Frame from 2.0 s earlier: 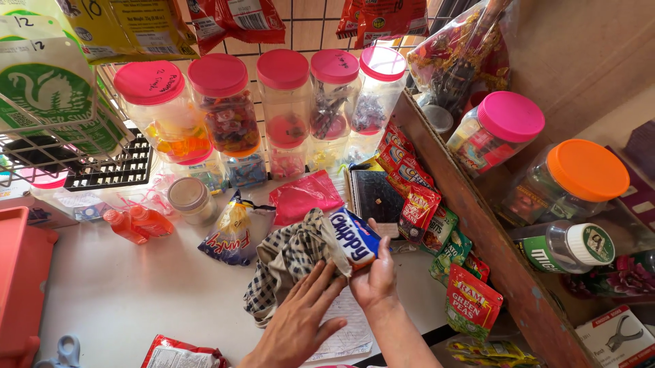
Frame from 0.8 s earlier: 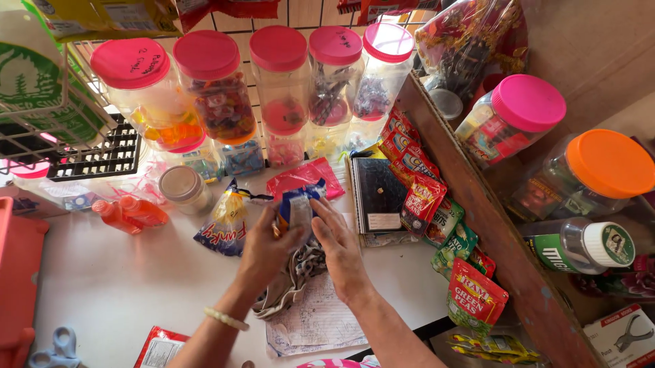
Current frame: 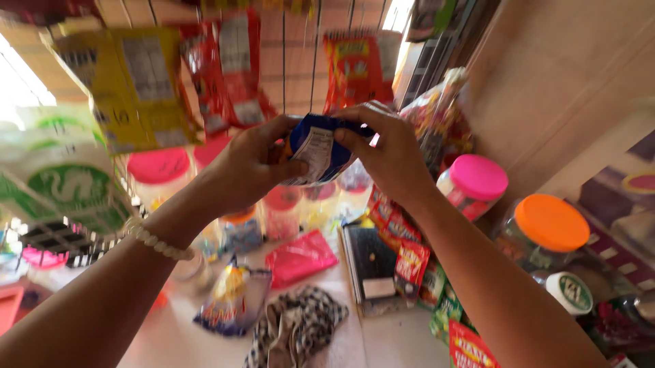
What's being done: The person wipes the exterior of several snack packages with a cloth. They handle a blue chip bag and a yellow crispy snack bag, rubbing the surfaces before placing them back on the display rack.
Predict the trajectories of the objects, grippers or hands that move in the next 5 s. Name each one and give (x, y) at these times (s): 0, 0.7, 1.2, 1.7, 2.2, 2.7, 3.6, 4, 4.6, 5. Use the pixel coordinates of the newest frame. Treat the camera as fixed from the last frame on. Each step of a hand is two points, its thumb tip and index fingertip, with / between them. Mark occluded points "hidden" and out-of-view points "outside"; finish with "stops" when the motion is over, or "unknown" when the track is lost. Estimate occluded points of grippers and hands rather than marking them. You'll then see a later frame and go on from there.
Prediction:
blue Chippy chip bag: (319, 150) (348, 103) outside outside (385, 34) (385, 34) (369, 139) (333, 126) (323, 165) (347, 137)
left hand: (306, 170)/(310, 135) (339, 102)/(326, 67) outside outside outside outside (334, 151)/(330, 135) (341, 136)/(324, 114) (325, 148)/(334, 133) (348, 114)/(353, 103)
right hand: (340, 135)/(339, 118) (368, 68)/(364, 65) outside outside outside outside (374, 148)/(410, 112) (325, 171)/(332, 140) (343, 145)/(343, 126) (367, 113)/(372, 103)

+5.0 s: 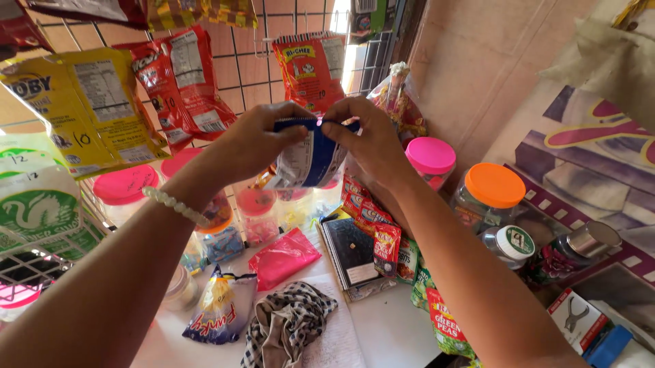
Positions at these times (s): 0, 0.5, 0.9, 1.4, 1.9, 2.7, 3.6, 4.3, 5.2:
blue Chippy chip bag: (310, 153) (306, 73) (303, 15) outside outside outside outside outside hidden
gold Crispy Patata snack bag: (225, 10) (225, 10) (225, 10) (225, 10) (225, 10) (225, 10) outside outside outside
gold Crispy Patata snack bag: (176, 12) (176, 12) (176, 12) (176, 12) (176, 12) (176, 12) outside (176, 17) outside
left hand: (307, 133)/(311, 123) (291, 50)/(290, 1) (284, 3)/outside outside outside outside outside outside unknown
right hand: (325, 130)/(329, 120) (333, 48)/(334, 47) outside outside outside outside outside outside unknown

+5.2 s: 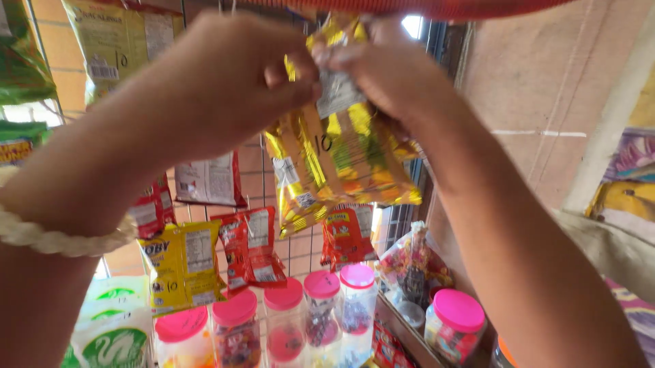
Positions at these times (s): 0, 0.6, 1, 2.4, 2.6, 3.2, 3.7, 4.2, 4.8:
gold Crispy Patata snack bag: (358, 133) (392, 286) outside outside outside outside outside outside outside
gold Crispy Patata snack bag: (297, 179) (345, 317) outside (358, 361) stops
left hand: (313, 90)/(309, 81) (375, 258)/(365, 245) (352, 363)/(352, 357) outside outside outside outside outside outside
right hand: (324, 53)/(339, 28) (384, 224)/(384, 209) (369, 367)/(366, 362) outside outside outside outside outside outside

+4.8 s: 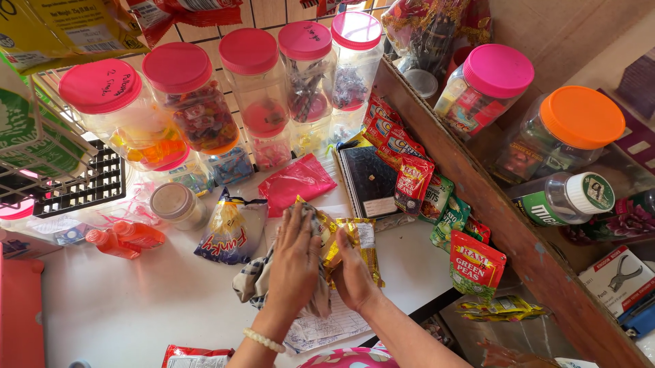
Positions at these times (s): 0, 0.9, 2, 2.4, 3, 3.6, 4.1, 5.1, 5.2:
checkered cloth: (266, 276) (265, 278) (280, 285) (284, 249) (290, 243) (255, 251) (285, 261) (270, 274) (267, 271)
gold Crispy Patata snack bag: (325, 240) (326, 236) (348, 222) (333, 238) (319, 258) (339, 241) (322, 221) (306, 221) (328, 246)
left hand: (318, 240)/(311, 213) (332, 248)/(323, 215) (246, 243)/(242, 239) (312, 232)/(314, 210) (291, 239)/(290, 228) (219, 230)/(225, 223) (330, 265)/(337, 241) (339, 262)/(335, 228) (326, 250)/(322, 219)
right hand: (344, 229)/(318, 220) (349, 232)/(321, 224) (393, 215)/(364, 205) (365, 224)/(338, 217) (348, 233)/(321, 229) (378, 223)/(352, 219) (360, 229)/(327, 228) (342, 241)/(317, 232) (348, 237)/(320, 231)

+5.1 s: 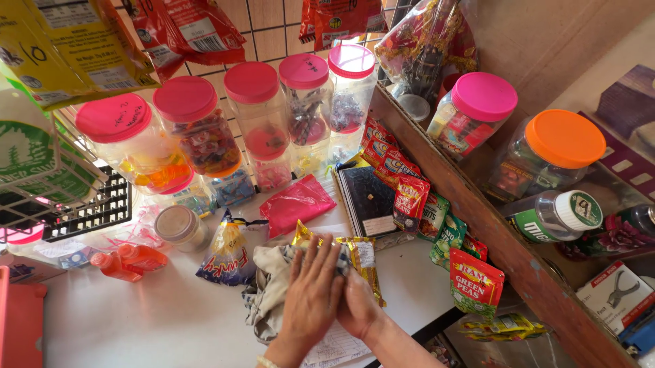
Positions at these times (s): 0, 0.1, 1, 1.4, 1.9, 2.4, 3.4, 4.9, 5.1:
checkered cloth: (272, 288) (269, 286) (269, 282) (267, 285) (268, 277) (279, 317) (279, 289) (263, 288) (265, 281)
gold Crispy Patata snack bag: (307, 237) (329, 262) (331, 284) (331, 279) (326, 283) (326, 278) (331, 256) (323, 276) (323, 270)
left hand: (339, 276)/(335, 243) (326, 265)/(322, 235) (327, 271)/(320, 235) (316, 261)/(300, 232) (313, 256)/(304, 230) (308, 264)/(306, 259) (326, 269)/(326, 248) (298, 253)/(298, 247) (314, 261)/(286, 231)
right hand: (342, 256)/(318, 248) (348, 252)/(320, 247) (357, 250)/(326, 245) (355, 248)/(325, 233) (356, 251)/(322, 241) (371, 238)/(342, 232) (356, 244)/(330, 239) (355, 248)/(317, 247) (354, 250)/(319, 242)

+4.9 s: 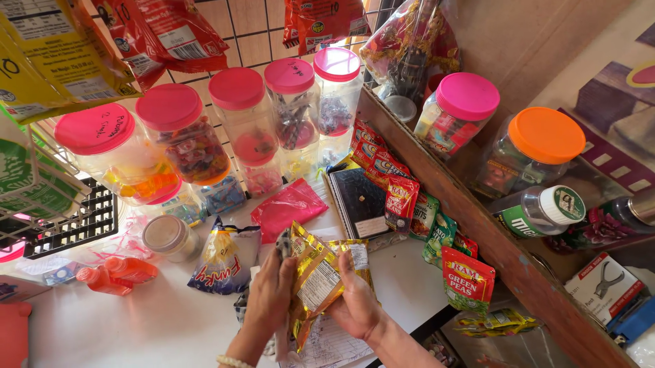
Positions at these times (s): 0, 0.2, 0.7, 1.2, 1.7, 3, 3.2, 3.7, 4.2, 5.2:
checkered cloth: (256, 296) (257, 290) (262, 288) (276, 334) (271, 297) (272, 278) (275, 274) (275, 270) (286, 283) (287, 297)
gold Crispy Patata snack bag: (315, 281) (316, 275) (320, 292) (318, 290) (318, 241) (320, 273) (324, 271) (325, 278) (313, 233) (304, 253)
left hand: (289, 259)/(291, 253) (306, 267)/(277, 238) (309, 259)/(292, 231) (297, 272)/(303, 276) (324, 292)/(319, 260) (311, 250)/(302, 224) (316, 250)/(309, 226) (312, 254)/(303, 228) (356, 303)/(337, 262) (301, 274)/(282, 266)
right hand: (346, 252)/(309, 252) (345, 254)/(311, 247) (344, 256)/(309, 253) (361, 235)/(342, 236) (329, 256)/(313, 247) (340, 247)/(314, 238) (341, 246)/(317, 234) (349, 243)/(319, 236) (358, 248)/(325, 248) (317, 262)/(316, 240)

